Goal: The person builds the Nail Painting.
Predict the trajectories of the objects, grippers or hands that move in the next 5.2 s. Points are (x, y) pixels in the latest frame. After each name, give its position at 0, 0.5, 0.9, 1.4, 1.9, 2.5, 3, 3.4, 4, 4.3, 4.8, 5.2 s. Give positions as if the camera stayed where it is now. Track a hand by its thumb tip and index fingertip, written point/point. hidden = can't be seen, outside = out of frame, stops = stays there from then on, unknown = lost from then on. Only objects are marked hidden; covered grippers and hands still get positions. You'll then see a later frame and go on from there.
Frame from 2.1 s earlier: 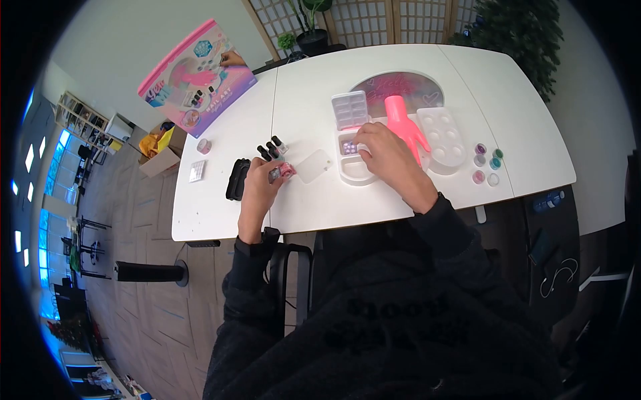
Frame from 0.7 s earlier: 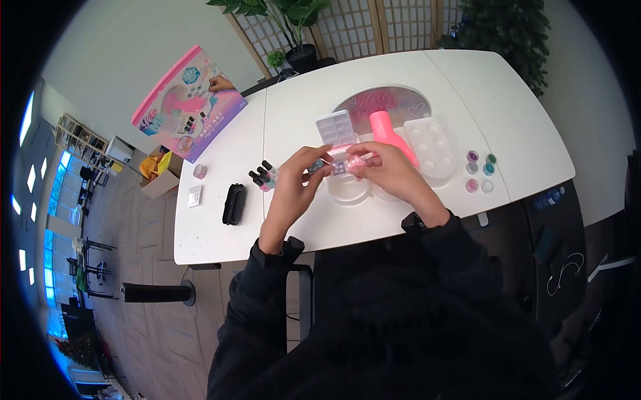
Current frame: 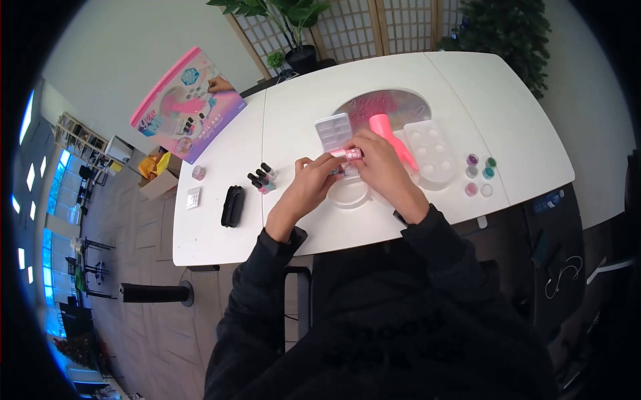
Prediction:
small pink nail decoration pack: (353, 154) hidden hidden hidden hidden (356, 153) (351, 161) (351, 165) stops
small blue nail decoration pack: (338, 171) (331, 158) (334, 163) (337, 168) hidden hidden hidden hidden hidden hidden hidden hidden
left hand: (335, 176)/(345, 161) (333, 160)/(341, 143) (337, 161)/(338, 148) (331, 170)/(334, 160) (332, 171)/(335, 168) (336, 168)/(338, 160) (343, 183)/(348, 173) (338, 181)/(345, 172) (338, 185)/(345, 165) stops
right hand: (352, 159)/(349, 147) (358, 174)/(344, 165) (349, 178)/(341, 171) (351, 179)/(347, 176) (353, 178)/(346, 176) (357, 158)/(356, 145) (356, 162)/(359, 157) (360, 157)/(354, 152) (359, 166)/(355, 163) (356, 166)/(353, 162) (358, 167)/(354, 166) (362, 171)/(354, 167)

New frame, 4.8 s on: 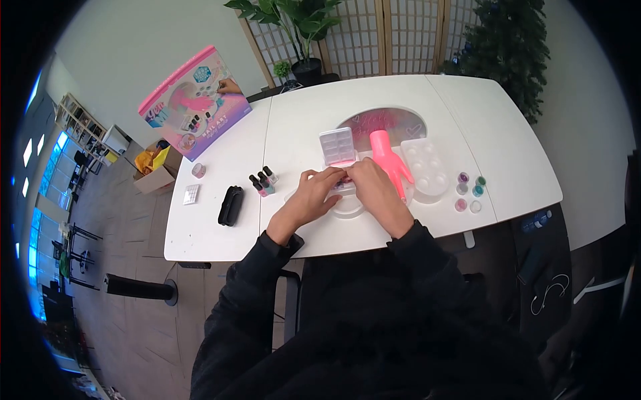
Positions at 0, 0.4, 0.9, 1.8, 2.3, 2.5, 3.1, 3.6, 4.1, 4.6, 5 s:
clear plastic compartment lid: hidden hidden hidden hidden hidden hidden (299, 195) (307, 193) (334, 175) (343, 176) (341, 175)
left hand: (339, 196)/(345, 173) (336, 197)/(345, 173) (334, 197)/(341, 171) (328, 199)/(335, 182) (327, 202)/(331, 181) (326, 202)/(330, 179) (290, 208)/(286, 205) (305, 205)/(306, 188) (329, 186)/(336, 163) (342, 188)/(351, 164) (276, 171)/(279, 154)
right hand: (356, 176)/(352, 175) (359, 180)/(352, 177) (355, 181)/(350, 176) (354, 180)/(348, 178) (365, 187)/(342, 172) (363, 185)/(344, 170) (388, 186)/(379, 173) (431, 173)/(426, 157) (422, 175)/(414, 162) (418, 178)/(411, 166) (418, 179)/(410, 165)

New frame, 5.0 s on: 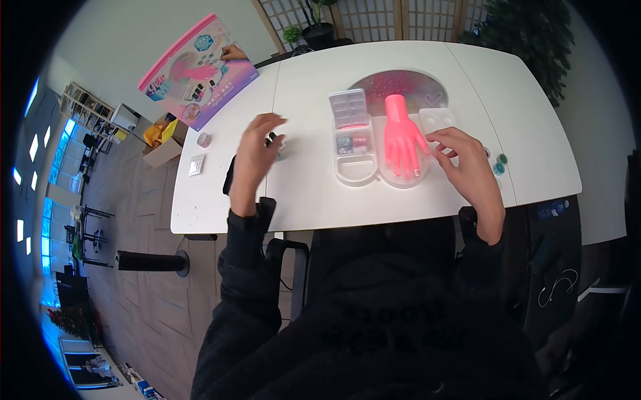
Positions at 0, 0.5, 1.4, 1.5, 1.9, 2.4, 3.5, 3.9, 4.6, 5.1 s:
purple nail polish bottle: (262, 143) (256, 143) (344, 162) stops
dark pink nail polish bottle: hidden (269, 145) hidden hidden hidden (262, 137) (357, 160) stops
white nail polish bottle: (276, 141) (276, 141) (276, 141) (276, 141) (276, 141) (276, 141) (276, 141) (276, 142) (276, 143) (367, 157)
left hand: (282, 137)/(284, 119) (250, 136)/(251, 128) (341, 161)/(346, 150) (342, 163)/(348, 149) (271, 133)/(269, 124) (256, 129)/(253, 125) (349, 152)/(349, 138) (318, 141)/(315, 136) (276, 135)/(271, 129) (364, 157)/(366, 143)
right hand: (437, 151)/(429, 135) (435, 147)/(428, 136) (428, 155)/(419, 141) (427, 155)/(418, 142) (428, 155)/(418, 141) (428, 156)/(417, 141) (431, 156)/(422, 142) stops

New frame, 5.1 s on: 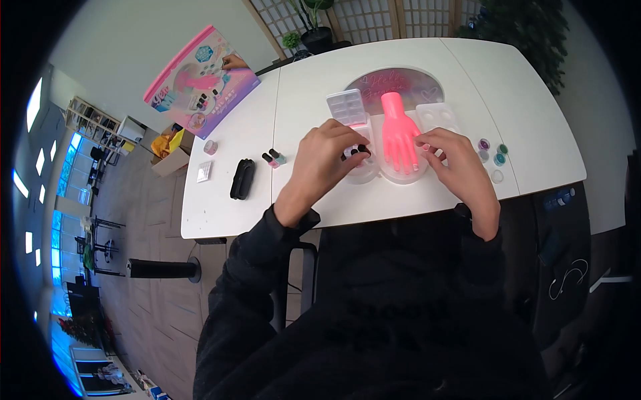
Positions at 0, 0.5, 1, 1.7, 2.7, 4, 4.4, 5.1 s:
teal nail polish bottle: (277, 156) (277, 156) (277, 156) (286, 155) (373, 154) (364, 164) stops
bright pink nail polish bottle: (270, 160) (270, 160) (270, 160) (280, 165) (346, 159) (348, 167) stops
left hand: (361, 153)/(363, 140) (362, 161)/(369, 140) (344, 160)/(348, 127) (284, 159)/(286, 148) (340, 158)/(344, 148) (346, 167)/(349, 159) (345, 166)/(348, 157) (339, 152)/(342, 144)
right hand: (427, 150)/(418, 138) (426, 149)/(418, 140) (390, 157)/(381, 149) (372, 157)/(365, 146) (377, 159)/(367, 138) (367, 164)/(360, 153) (367, 165)/(360, 156) (370, 161)/(365, 145)

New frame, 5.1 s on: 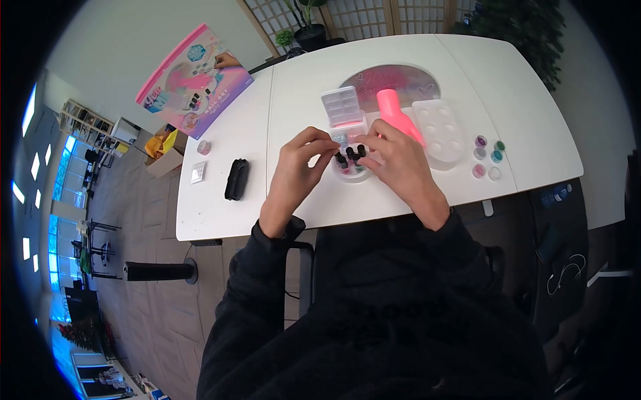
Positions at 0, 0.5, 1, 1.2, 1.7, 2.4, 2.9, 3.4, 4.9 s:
purple glitter jar: (481, 141) hidden hidden hidden hidden (479, 126) (426, 108) stops
green glitter jar: (499, 146) (499, 146) (499, 146) (499, 146) (499, 146) (499, 146) (499, 146) (499, 146) (442, 108)
left hand: (334, 151)/(337, 142) (357, 124)/(362, 116) (391, 119)/(394, 107) (391, 117)/(394, 102) (391, 109)/(401, 78) (374, 111)/(383, 87) (364, 114)/(372, 97) (377, 132)/(382, 124) (368, 131)/(377, 125)
right hand: (365, 159)/(361, 143) (433, 130)/(432, 115) (431, 119)/(432, 108) (435, 117)/(436, 105) (470, 99)/(472, 89) (473, 128)/(478, 116) (428, 113)/(421, 101) (425, 111)/(424, 106) (444, 112)/(439, 99)

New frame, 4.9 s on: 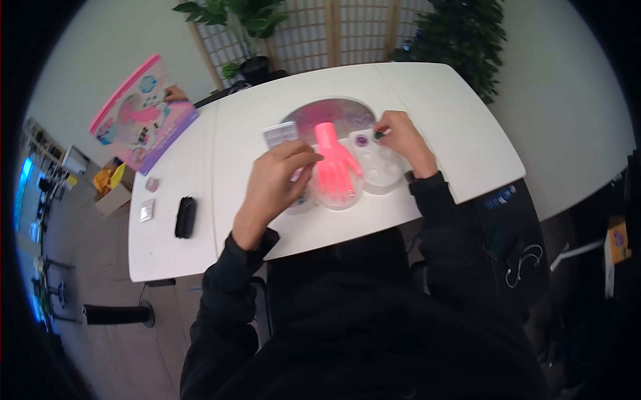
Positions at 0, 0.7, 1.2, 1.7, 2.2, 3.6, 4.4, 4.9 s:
silver glitter jar: hidden hidden (386, 151) (370, 153) stops
pink glitter jar: (417, 189) (417, 189) (417, 189) (417, 189) (417, 189) (421, 179) (375, 169) (376, 171)
left hand: (308, 164)/(317, 157) (323, 173)/(336, 155) (326, 173)/(338, 158) (322, 171)/(333, 160) (312, 173)/(327, 165) (313, 174)/(327, 167) (306, 172)/(322, 163) (302, 173)/(320, 164)
right hand: (381, 138)/(376, 126) (410, 169)/(413, 159) (384, 155)/(383, 139) (370, 158)/(367, 146) (435, 169)/(435, 164) (417, 188)/(419, 177) (374, 173)/(371, 165) (432, 184)/(434, 176)

